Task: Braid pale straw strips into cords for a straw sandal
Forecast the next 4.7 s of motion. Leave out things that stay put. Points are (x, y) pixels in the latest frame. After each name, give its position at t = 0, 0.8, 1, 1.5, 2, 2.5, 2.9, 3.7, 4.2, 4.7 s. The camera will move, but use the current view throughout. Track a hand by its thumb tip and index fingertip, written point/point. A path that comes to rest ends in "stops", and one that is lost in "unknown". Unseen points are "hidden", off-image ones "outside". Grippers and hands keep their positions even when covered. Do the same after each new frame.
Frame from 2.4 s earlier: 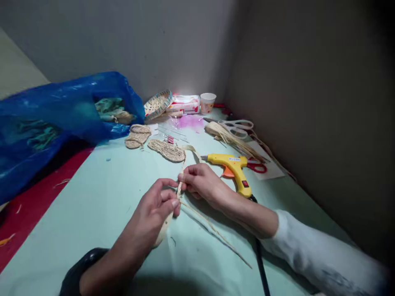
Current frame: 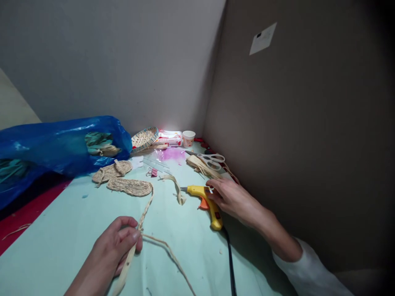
left hand: (145, 223)/(137, 225) (148, 224)/(141, 228) (149, 224)/(141, 228) (143, 228)/(138, 228) (144, 231)/(142, 229) (145, 251)/(148, 260) (160, 272)/(172, 261) (149, 225)/(150, 229) (158, 229)/(149, 242) (152, 230)/(144, 250)
right hand: (211, 192)/(210, 195) (167, 199)/(162, 204) (207, 154)/(202, 157) (135, 238)/(140, 252) (148, 230)/(145, 244) (152, 225)/(149, 242) (147, 228)/(156, 242) (146, 227)/(151, 240) (156, 228)/(155, 242) (157, 232)/(161, 245)

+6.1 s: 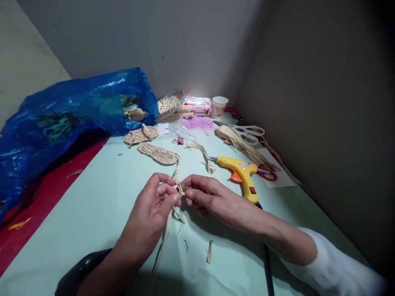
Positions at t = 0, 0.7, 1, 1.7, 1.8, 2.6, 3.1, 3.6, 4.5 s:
braided straw cord: (177, 181) (184, 176) (181, 175) (177, 178) (177, 178) (173, 180) (171, 177) (168, 176) (177, 180)
left hand: (182, 191)/(175, 186) (177, 194)/(178, 204) (187, 205)/(189, 210) (191, 186)/(189, 189) (191, 189)/(186, 188) (180, 187)/(173, 201) (179, 186)/(172, 199) (173, 184)/(165, 197) (184, 194)/(178, 206)
right hand: (183, 192)/(180, 198) (187, 182)/(186, 192) (184, 184)/(187, 194) (183, 185)/(185, 196) (184, 189)/(183, 197) (186, 198)/(188, 212) (178, 216)/(183, 232) (177, 234)/(197, 234) (189, 200)/(192, 207)

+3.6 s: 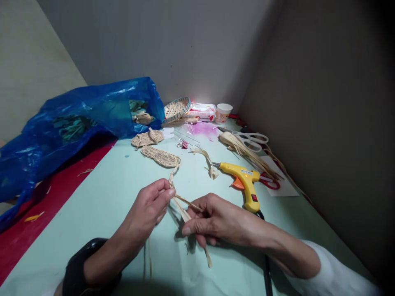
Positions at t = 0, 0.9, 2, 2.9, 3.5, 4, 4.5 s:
braided straw cord: (172, 179) (180, 183) (181, 185) (186, 179) (185, 182) (180, 182) (178, 182)
left hand: (176, 187)/(168, 200) (187, 197)/(181, 209) (184, 199)/(183, 185) (183, 219)/(193, 222) (194, 190)/(191, 200) (191, 194)/(193, 196) (188, 191)/(182, 205)
right hand: (179, 235)/(197, 237) (191, 203)/(193, 210) (182, 205)/(182, 208) (185, 189)/(189, 199) (188, 191)/(193, 198) (192, 201)/(188, 196) (191, 202)/(197, 212)

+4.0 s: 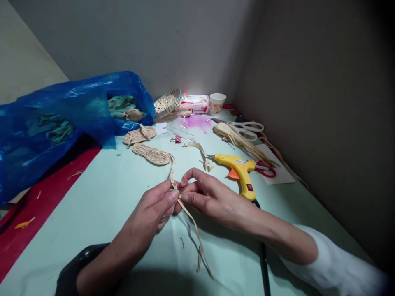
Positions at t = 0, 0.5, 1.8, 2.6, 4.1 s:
braided straw cord: (172, 178) (170, 177) (173, 180) (182, 176) (175, 181)
left hand: (183, 188)/(186, 191) (181, 186)/(175, 200) (178, 191)/(176, 186) (174, 197)/(177, 203) (183, 197)/(184, 191)
right hand: (185, 196)/(181, 191) (184, 197)/(191, 207) (177, 194)/(179, 203) (183, 187)/(185, 199) (180, 189)/(177, 198)

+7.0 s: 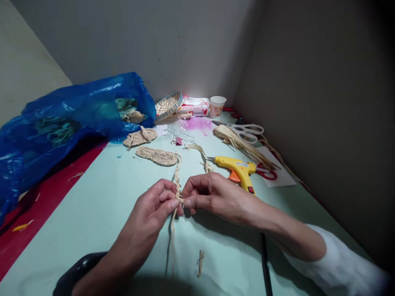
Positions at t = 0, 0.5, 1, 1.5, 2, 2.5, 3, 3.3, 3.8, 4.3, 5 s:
braided straw cord: (178, 186) (180, 186) (183, 179) (184, 176) (175, 174) (177, 175) (180, 173) (180, 173) (180, 172) (182, 166) (184, 174)
bundle of pale straw strips: (237, 143) (237, 143) (237, 143) (237, 143) (233, 138) (236, 126) (250, 119) (257, 116) (223, 178) (205, 191) (244, 157)
wide pale straw strip: hidden hidden hidden hidden hidden hidden hidden hidden hidden (220, 244) (211, 238)
left hand: (181, 197)/(179, 195) (186, 200)/(181, 200) (188, 199)/(185, 202) (189, 199)/(179, 211) (183, 188)/(177, 193) (180, 183)/(175, 171) (186, 189)/(186, 186) (185, 190)/(186, 186) (183, 187)/(184, 186) (187, 188)/(184, 191) (186, 191)/(184, 203)
right hand: (183, 206)/(184, 209) (191, 203)/(192, 208) (179, 191)/(184, 195) (182, 190)/(183, 192) (229, 133)/(231, 130) (239, 118)/(235, 124) (257, 118)/(254, 123) (250, 111)/(249, 112) (209, 184)/(204, 193) (189, 201)/(194, 200) (224, 156)/(233, 163)

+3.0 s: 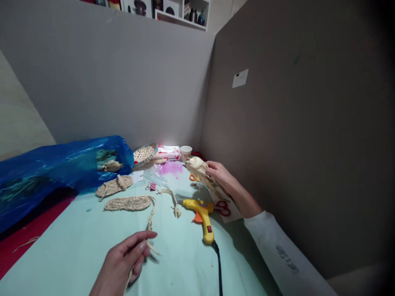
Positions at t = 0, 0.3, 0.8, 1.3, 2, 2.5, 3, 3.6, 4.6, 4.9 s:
braided straw cord: (151, 222) (150, 222) (150, 221) (152, 215) (153, 223) (158, 227) (154, 224) (155, 225) (159, 219) (156, 223)
bundle of pale straw strips: (202, 171) (206, 169) (177, 225) (171, 238) (194, 204) (194, 170) (211, 180) (214, 189) stops
wide pale straw strip: hidden hidden hidden (180, 293) (174, 289) outside outside (171, 292) (153, 284) (143, 288)
left hand: (154, 238)/(156, 235) (153, 240)/(156, 235) (151, 237)/(154, 235) (155, 237)/(153, 241) (154, 241)/(152, 255) (160, 247)/(152, 261) (159, 247)/(152, 258) (160, 248)/(160, 253) (165, 247)/(155, 260) (161, 244)/(153, 259)
right hand: (205, 171)/(205, 174) (201, 166)/(202, 165) (163, 233)/(163, 240) (155, 252)/(162, 250) (180, 205)/(189, 209) (185, 170)/(187, 170) (211, 183)/(213, 178) (157, 238)/(159, 243) (158, 229)/(162, 224) (160, 230)/(161, 225)

